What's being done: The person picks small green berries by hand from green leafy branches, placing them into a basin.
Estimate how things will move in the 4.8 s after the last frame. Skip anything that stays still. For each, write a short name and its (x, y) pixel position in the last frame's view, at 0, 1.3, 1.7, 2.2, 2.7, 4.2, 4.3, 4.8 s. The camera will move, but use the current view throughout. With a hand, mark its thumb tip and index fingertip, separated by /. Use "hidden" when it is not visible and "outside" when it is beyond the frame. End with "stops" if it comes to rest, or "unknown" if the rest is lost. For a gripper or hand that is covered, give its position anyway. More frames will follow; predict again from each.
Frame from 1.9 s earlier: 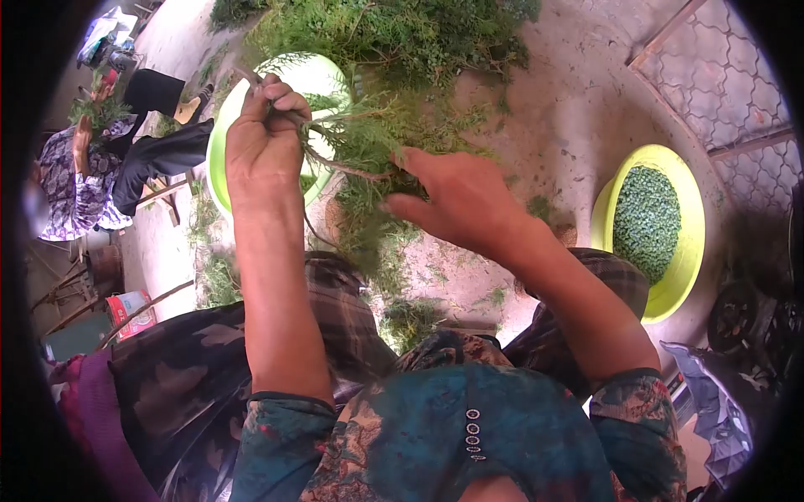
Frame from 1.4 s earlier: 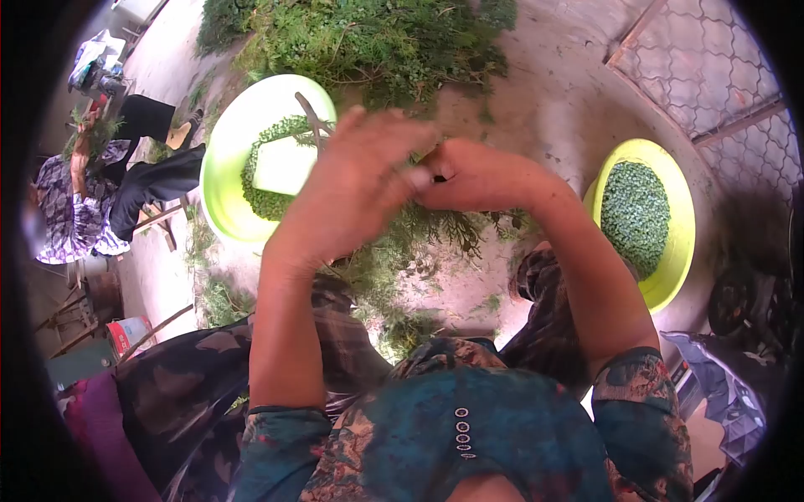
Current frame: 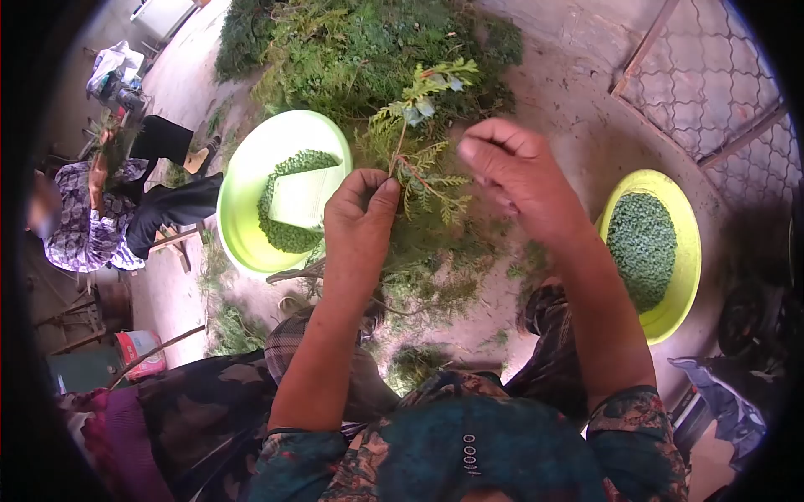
leafy cypress branch: (396, 195) (391, 197) (407, 193) (382, 185) (399, 174) (379, 186) stops
handful of small green berries: hidden (470, 239) (465, 199) (476, 216) (418, 186) hidden hidden hidden
left hand: (392, 180)/(394, 187) (375, 184)/(370, 182) (398, 193)/(391, 191) (364, 176)/(367, 176) (394, 181)/(399, 181) (378, 175)/(388, 167) (364, 183)/(386, 177) (358, 172)/(387, 196)
right hand: (474, 138)/(465, 151) (449, 211)/(442, 228) (426, 208)/(435, 183) (452, 183)/(458, 219) (414, 193)/(413, 179) (405, 206)/(407, 196) (412, 206)/(404, 208) (427, 186)/(418, 195)

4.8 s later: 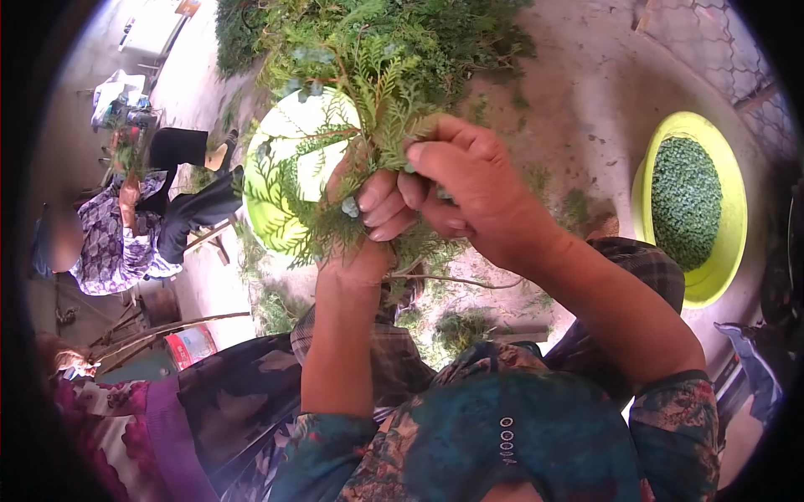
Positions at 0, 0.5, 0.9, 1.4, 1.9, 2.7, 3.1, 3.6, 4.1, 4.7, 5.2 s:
leafy cypress branch: (362, 157) (345, 168) (344, 173) (344, 181) (359, 185) (362, 189) (363, 166) (351, 166) (353, 164) (340, 160) (362, 164)
handful of small green berries: hidden hidden hidden (371, 190) (399, 167) (405, 179) hidden hidden hidden (429, 180) (404, 242)
left hand: (343, 149)/(377, 171) (336, 172)/(358, 159) (346, 162)/(373, 155) (344, 170)/(358, 157) (348, 170)/(358, 161) (334, 182)/(349, 168) (355, 165)/(372, 156) (320, 163)/(338, 152) (333, 162)/(347, 147) (312, 165)/(332, 160) (356, 176)/(385, 162)
right hand: (416, 154)/(409, 165) (373, 202)/(378, 179) (367, 178)/(365, 160) (369, 195)/(349, 175) (369, 177)/(368, 165) (362, 187)/(370, 182) (369, 205)/(361, 185) (382, 172)/(387, 159) (388, 196)/(370, 167) (410, 147)/(406, 165) (361, 247)/(346, 209)

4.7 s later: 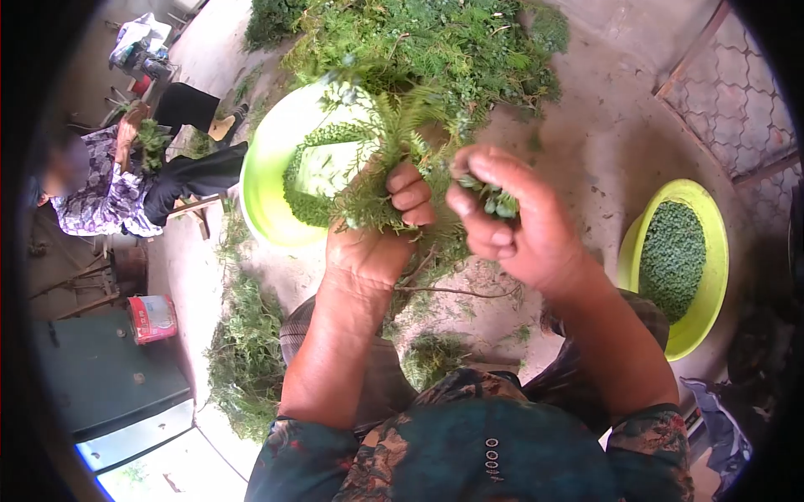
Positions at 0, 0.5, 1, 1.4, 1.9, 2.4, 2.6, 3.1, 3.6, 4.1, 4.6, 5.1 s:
leafy cypress branch: (396, 157) (402, 168) (406, 158) (425, 161) (447, 169) (466, 157) (460, 163) (452, 168) (444, 172) (467, 174) (470, 182) (440, 175)
handful of small green berries: (492, 198) (455, 252) (473, 226) (513, 198) (557, 167) (511, 174) (504, 169) (503, 183) (521, 175) (522, 175) (511, 181) (496, 194)
left hand: (365, 154)/(388, 155) (394, 178)/(423, 171) (429, 182)/(420, 163) (418, 145)/(424, 140) (441, 137)/(450, 133) (533, 190)/(498, 148) (508, 187)/(487, 154) (479, 159)/(474, 158) (462, 156)/(445, 137) (516, 183)/(503, 163) (506, 194)/(501, 170) (469, 172)/(472, 168)
right hand: (484, 163)/(472, 179) (405, 249)/(406, 206) (429, 228)/(427, 191) (466, 193)/(455, 188) (576, 127)/(546, 141) (532, 140)/(497, 162) (529, 136)/(490, 158) (527, 138)/(486, 162) (536, 136)/(506, 151) (546, 131)/(498, 146) (530, 134)/(500, 165) (482, 157)/(481, 164)

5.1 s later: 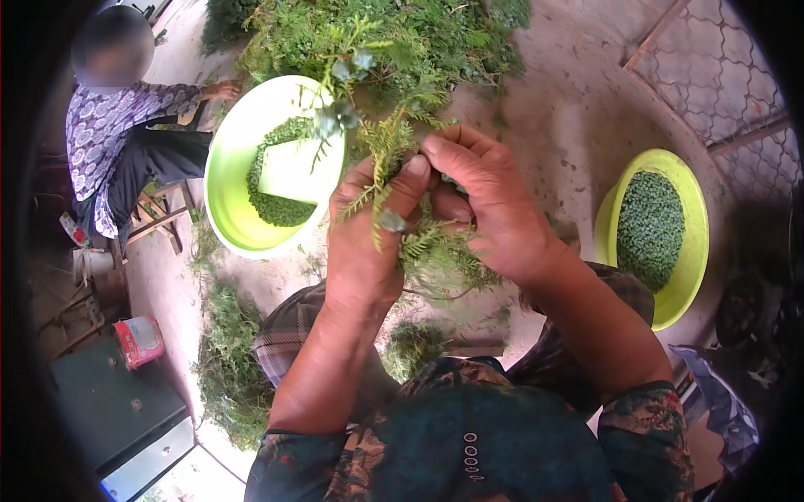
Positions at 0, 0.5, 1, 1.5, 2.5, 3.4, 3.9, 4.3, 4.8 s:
leafy cypress branch: (389, 169) (385, 166) (397, 159) (408, 169) (408, 177) (416, 183) (418, 173) (415, 185) (443, 202)
handful of small green berries: (452, 184) (490, 155) (478, 177) (479, 182) (480, 194) (526, 148) (473, 185) (474, 169) (475, 149)
left hand: (420, 163)/(425, 158) (378, 144)/(396, 162) (390, 138)/(396, 152) (404, 151)/(412, 160) (412, 163)/(417, 161) (431, 164)/(417, 131) (468, 174)/(441, 134) (437, 179)/(420, 152) (491, 205)/(480, 173)
right hand: (433, 146)/(434, 152) (491, 93)/(473, 121) (469, 112)/(439, 125) (452, 137)/(434, 119) (453, 128)/(428, 136) (540, 99)/(497, 111) (475, 138)/(450, 148) (483, 116)/(477, 113) (477, 129)/(462, 130)

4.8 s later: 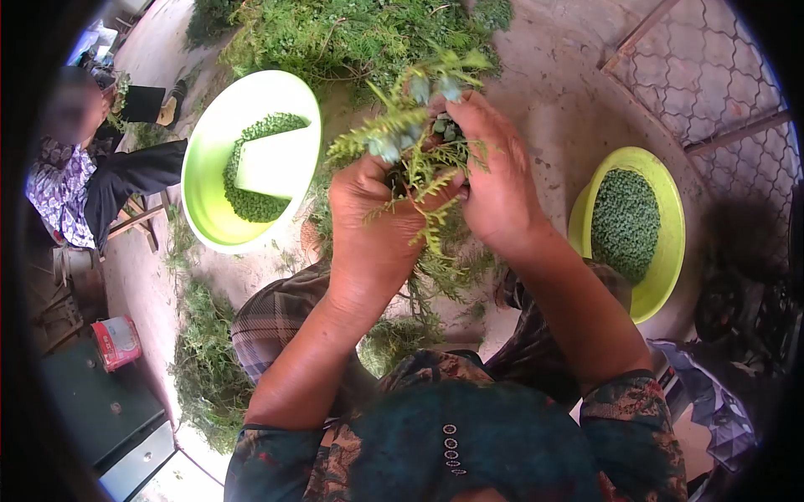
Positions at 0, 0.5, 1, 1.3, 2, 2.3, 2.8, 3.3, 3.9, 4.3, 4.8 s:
leafy cypress branch: (415, 176) (395, 163) (358, 145) (381, 145) (423, 166) (407, 178) (393, 169) (425, 188) (393, 178) (421, 194) (328, 184)
handful of small green berries: (446, 128) (446, 145) (450, 136) (470, 131) (473, 111) (456, 194) (645, 156) hidden hidden hidden hidden
left hand: (461, 179)/(451, 148) (425, 153)/(438, 147) (385, 143)/(388, 136) (379, 120)/(387, 106) (393, 149)/(402, 96) (374, 137)/(374, 100) (368, 122)/(378, 120) (415, 154)/(415, 138) (370, 113)/(371, 127) (422, 137)/(422, 140) (282, 101)/(294, 96)
right hand: (449, 108)/(435, 112) (456, 89)/(442, 114) (451, 103)/(438, 117) (469, 86)/(457, 107) (442, 122)/(433, 108) (439, 148)/(427, 164) (656, 122)/(643, 110) (460, 204)/(467, 176) (511, 138)/(489, 159) (475, 134)/(461, 128) (592, 130)/(569, 145)

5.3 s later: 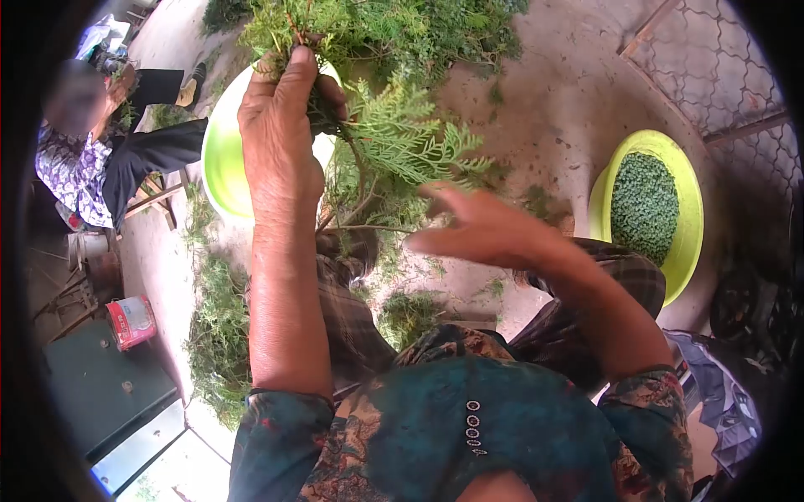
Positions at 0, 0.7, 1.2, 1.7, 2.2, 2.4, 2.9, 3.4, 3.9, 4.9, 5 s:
leafy cypress branch: (358, 144) (440, 131) (409, 102) (373, 56) (417, 87) (416, 82) (413, 66) (423, 76) (453, 95) (384, 122) (384, 120)
left hand: (308, 50)/(319, 62) (323, 91)/(313, 103) (409, 138)/(416, 120) (355, 114)/(353, 87) (410, 142)/(391, 100) (413, 148)/(390, 100) (403, 145)/(381, 93) (378, 111)/(374, 95) (396, 108)/(393, 72) (395, 106)/(397, 103) (388, 104)/(390, 101)
right hand: (413, 238)/(426, 196) (497, 103)/(473, 78) (553, 172)/(532, 157) (583, 138)/(586, 144) (463, 93)/(462, 97) (475, 82)/(473, 88) (487, 73)/(509, 46) (458, 88)/(456, 70) (477, 83)/(468, 83) (456, 115)/(464, 94) (445, 129)/(453, 105)

